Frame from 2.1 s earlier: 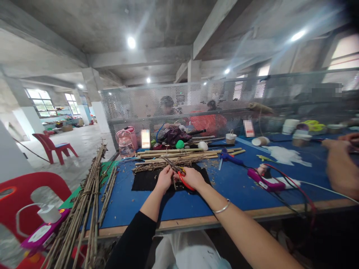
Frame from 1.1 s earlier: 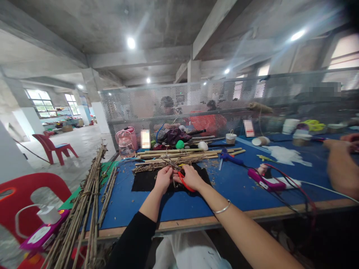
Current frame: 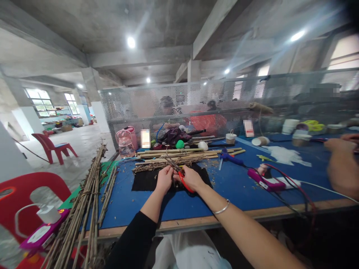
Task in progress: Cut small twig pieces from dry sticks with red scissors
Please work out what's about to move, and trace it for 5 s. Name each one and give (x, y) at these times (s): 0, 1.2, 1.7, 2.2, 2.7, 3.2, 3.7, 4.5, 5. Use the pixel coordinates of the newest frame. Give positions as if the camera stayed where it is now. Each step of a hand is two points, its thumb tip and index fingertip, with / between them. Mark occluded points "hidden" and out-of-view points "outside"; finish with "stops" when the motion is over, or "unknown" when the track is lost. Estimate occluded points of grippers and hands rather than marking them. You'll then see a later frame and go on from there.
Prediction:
short dry twig: (173, 176) (173, 176) (172, 176) (172, 176) (172, 177) (173, 177) (172, 177) (166, 167) (167, 166)
left hand: (175, 167)/(176, 172) (175, 167)/(176, 172) (173, 167)/(174, 171) (175, 168)/(174, 169) (176, 168)/(176, 170) (175, 168)/(175, 169) (176, 168)/(174, 170) (169, 167)/(169, 169) (165, 163)/(170, 169)

